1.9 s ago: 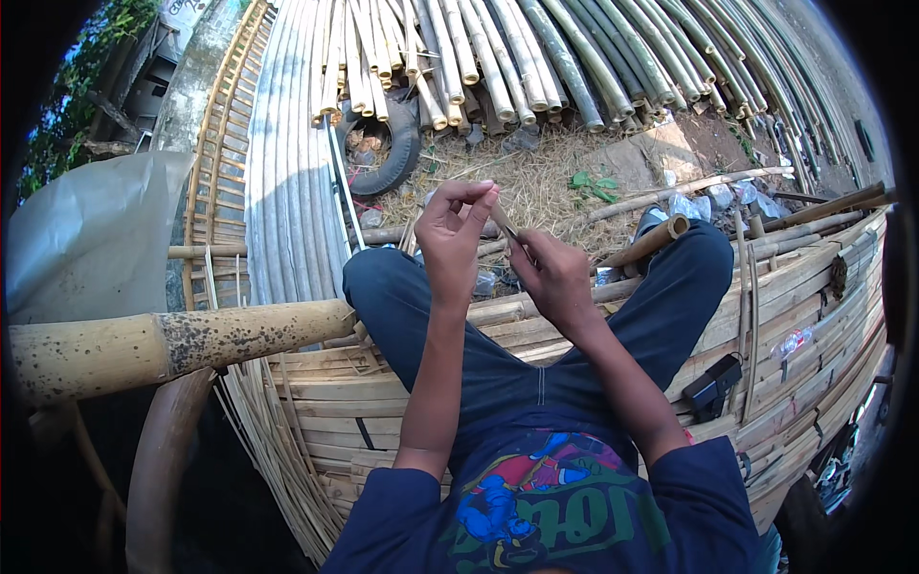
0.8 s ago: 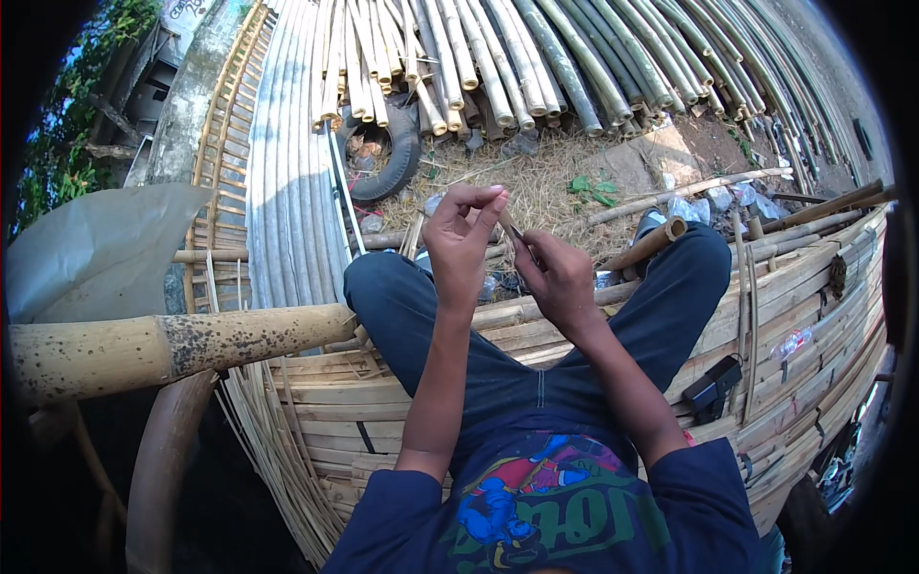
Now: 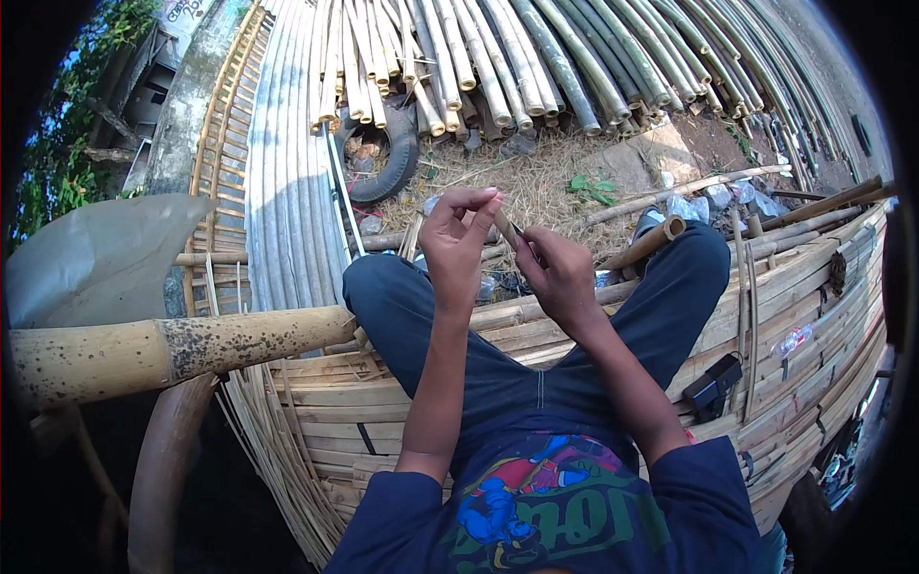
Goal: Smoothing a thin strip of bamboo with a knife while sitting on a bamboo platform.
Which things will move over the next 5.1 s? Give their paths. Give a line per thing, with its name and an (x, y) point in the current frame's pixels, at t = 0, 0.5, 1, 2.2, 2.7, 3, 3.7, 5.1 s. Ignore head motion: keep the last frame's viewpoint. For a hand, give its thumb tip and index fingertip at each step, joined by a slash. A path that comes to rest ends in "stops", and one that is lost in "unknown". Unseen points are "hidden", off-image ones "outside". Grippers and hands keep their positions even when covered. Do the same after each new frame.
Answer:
thin bamboo strip: (507, 230) (507, 230) (496, 225) (492, 212) (492, 213) (491, 212) (499, 213) (500, 210)
knife with pink handle: (521, 237) (521, 239) (506, 234) (500, 227) (499, 226) (506, 223) stops
left hand: (497, 199)/(490, 187) (494, 201)/(487, 188) (479, 199)/(472, 187) (447, 197)/(475, 184) (444, 199)/(471, 186) (450, 199)/(475, 189) (490, 204)/(490, 192) (488, 203)/(485, 199)
right hand: (520, 241)/(524, 236) (517, 241)/(524, 238) (509, 242)/(515, 233) (502, 230)/(508, 220) (501, 230)/(502, 202) (505, 228)/(504, 200) (512, 226)/(516, 214) (512, 224)/(515, 208)

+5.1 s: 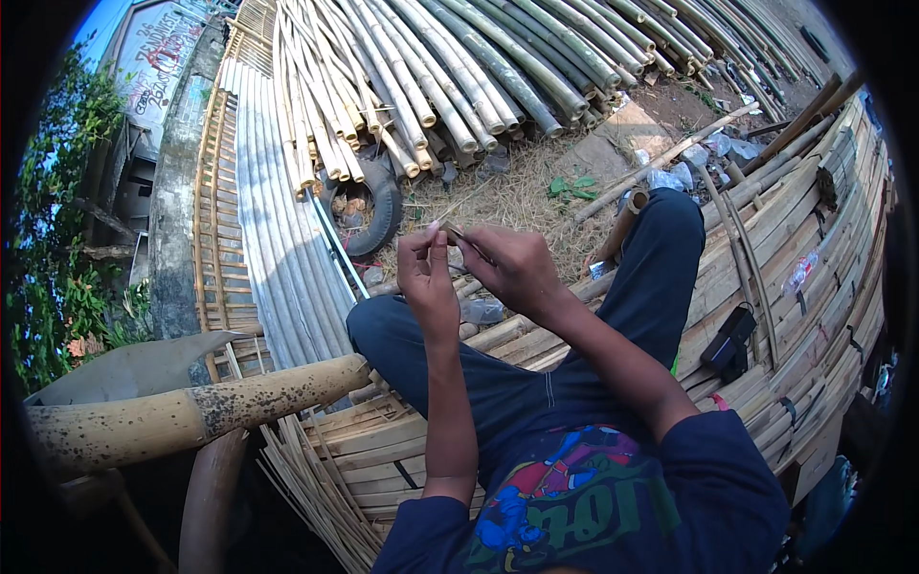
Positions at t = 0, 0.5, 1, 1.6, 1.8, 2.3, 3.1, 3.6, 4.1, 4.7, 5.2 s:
knife with pink handle: (465, 241) (465, 241) (468, 247) (477, 253) (481, 251) (485, 259) stops
right hand: (469, 244)/(467, 229) (470, 242)/(468, 231) (471, 248)/(473, 238) (480, 251)/(485, 245) (485, 253)/(488, 248) (481, 261)/(483, 254) stops

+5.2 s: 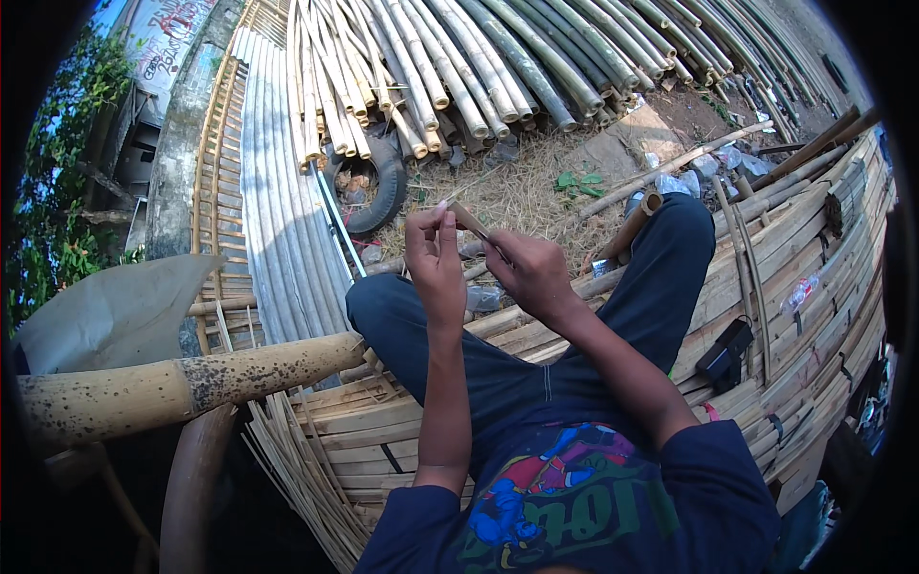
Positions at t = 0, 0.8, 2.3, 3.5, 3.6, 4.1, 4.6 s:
thin bamboo strip: (472, 224) (499, 256) (456, 240) (474, 245) (476, 252) (476, 257) (496, 258)
knife with pink handle: (492, 245) (543, 335) (469, 229) (516, 264) (544, 306) (541, 278) (536, 237)
left hand: (450, 213)/(447, 209) (458, 195)/(449, 196) (419, 195)/(410, 210) (422, 177)/(413, 188) (416, 177)/(410, 188) (408, 184)/(400, 195) (445, 199)/(440, 193)
right hand: (490, 247)/(493, 241) (544, 341)/(544, 330) (477, 239)/(482, 255) (520, 274)/(522, 281) (539, 300)/(544, 305) (544, 310)/(547, 309) (513, 259)/(528, 254)

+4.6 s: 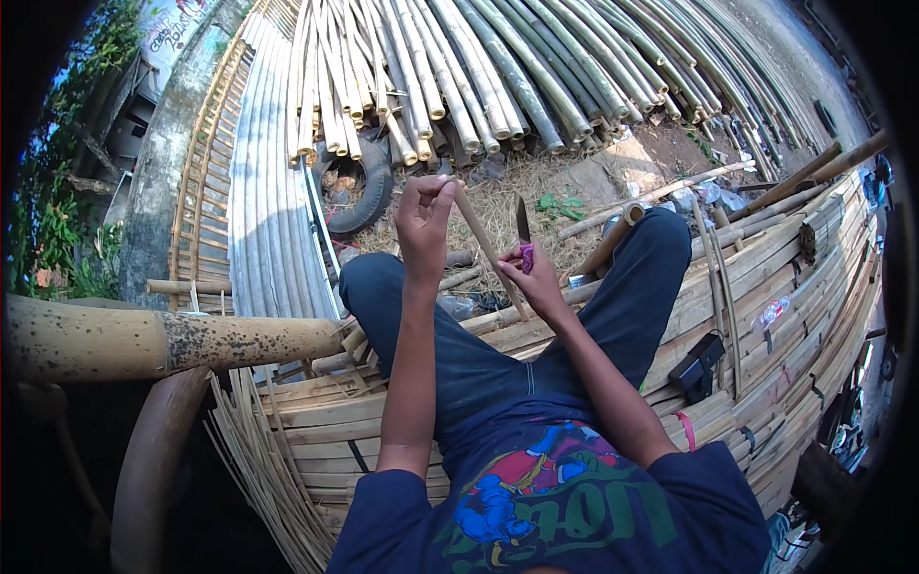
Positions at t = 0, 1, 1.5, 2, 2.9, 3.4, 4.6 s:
thin bamboo strip: (488, 250) (482, 160) (461, 224) (474, 234) (449, 245) (467, 249) (440, 239)
knife with pink handle: (524, 238) (503, 137) (560, 89) (506, 116) (542, 113) (494, 151) (517, 139)
left hand: (451, 183)/(447, 178) (503, 133)/(513, 154) (475, 172)/(488, 196) (474, 218)/(485, 241) (448, 229)/(461, 250) (468, 238)/(482, 252) (439, 233)/(453, 255)
right hand: (500, 256)/(514, 254) (517, 139)/(536, 135) (528, 106)/(535, 122) (518, 128)/(532, 133) (538, 106)/(546, 130) (477, 175)/(487, 176) (514, 133)/(524, 148)

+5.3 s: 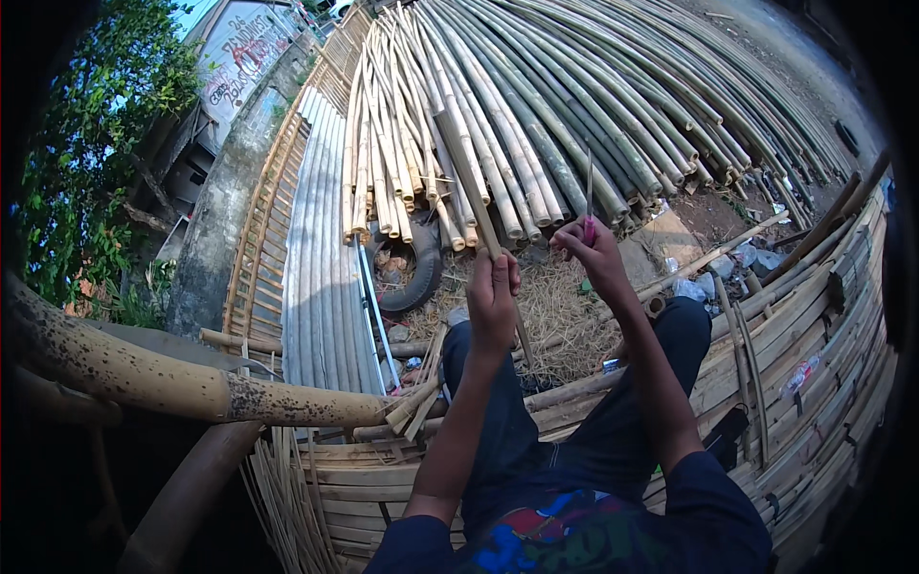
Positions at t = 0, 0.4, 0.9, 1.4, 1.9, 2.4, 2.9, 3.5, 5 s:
thin bamboo strip: (488, 237) (544, 321) (536, 332) (525, 346) (520, 346) (518, 335) (520, 336) hidden (516, 348)
knife with pink handle: (589, 208) (583, 302) (573, 311) (569, 318) (530, 304) (525, 309) (530, 324) (561, 337) (571, 314)
left hand: (499, 255)/(511, 263) (552, 347)/(554, 346) (515, 309)/(508, 283) (522, 300)/(523, 279) (512, 294)/(504, 293) (502, 294)/(494, 294) (501, 280)/(494, 276) (518, 320)/(518, 321) (500, 298)/(496, 293)
right hand: (555, 234)/(562, 238) (544, 326)/(555, 324) (535, 326)/(537, 319) (555, 319)/(565, 325) (541, 323)/(531, 345) (529, 331)/(523, 353) (531, 333)/(529, 353) (566, 344)/(566, 357) (579, 326)/(573, 339)

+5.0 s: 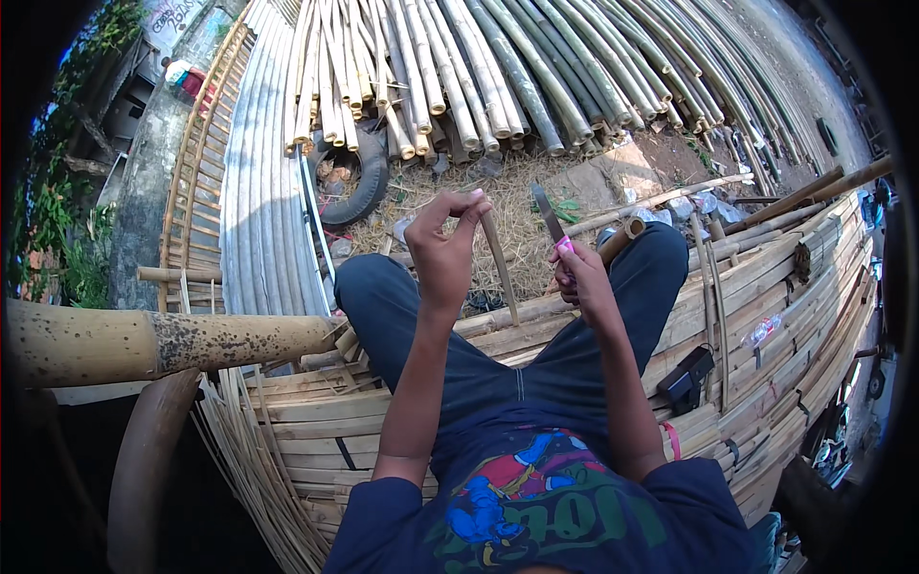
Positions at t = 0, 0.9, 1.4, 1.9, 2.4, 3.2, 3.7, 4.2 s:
thin bamboo strip: (498, 261) (512, 248) (514, 256) (507, 256) (514, 262) (509, 246) (487, 239) (482, 234)
knife with pink handle: (554, 228) (519, 229) (519, 253) (509, 243) (523, 293) (514, 207) (492, 226) (490, 224)
left hand: (481, 201)/(477, 194) (500, 194)/(494, 189) (499, 191)/(492, 187) (487, 190)/(483, 186) (490, 191)/(487, 184) (500, 181)/(495, 176) (465, 177)/(459, 174) (462, 181)/(456, 176)
right hand: (562, 242)/(554, 256) (518, 247)/(517, 268) (521, 260)/(516, 276) (517, 253)/(508, 271) (522, 295)/(521, 313) (514, 238)/(512, 259) (497, 243)/(497, 264) (492, 248)/(488, 268)

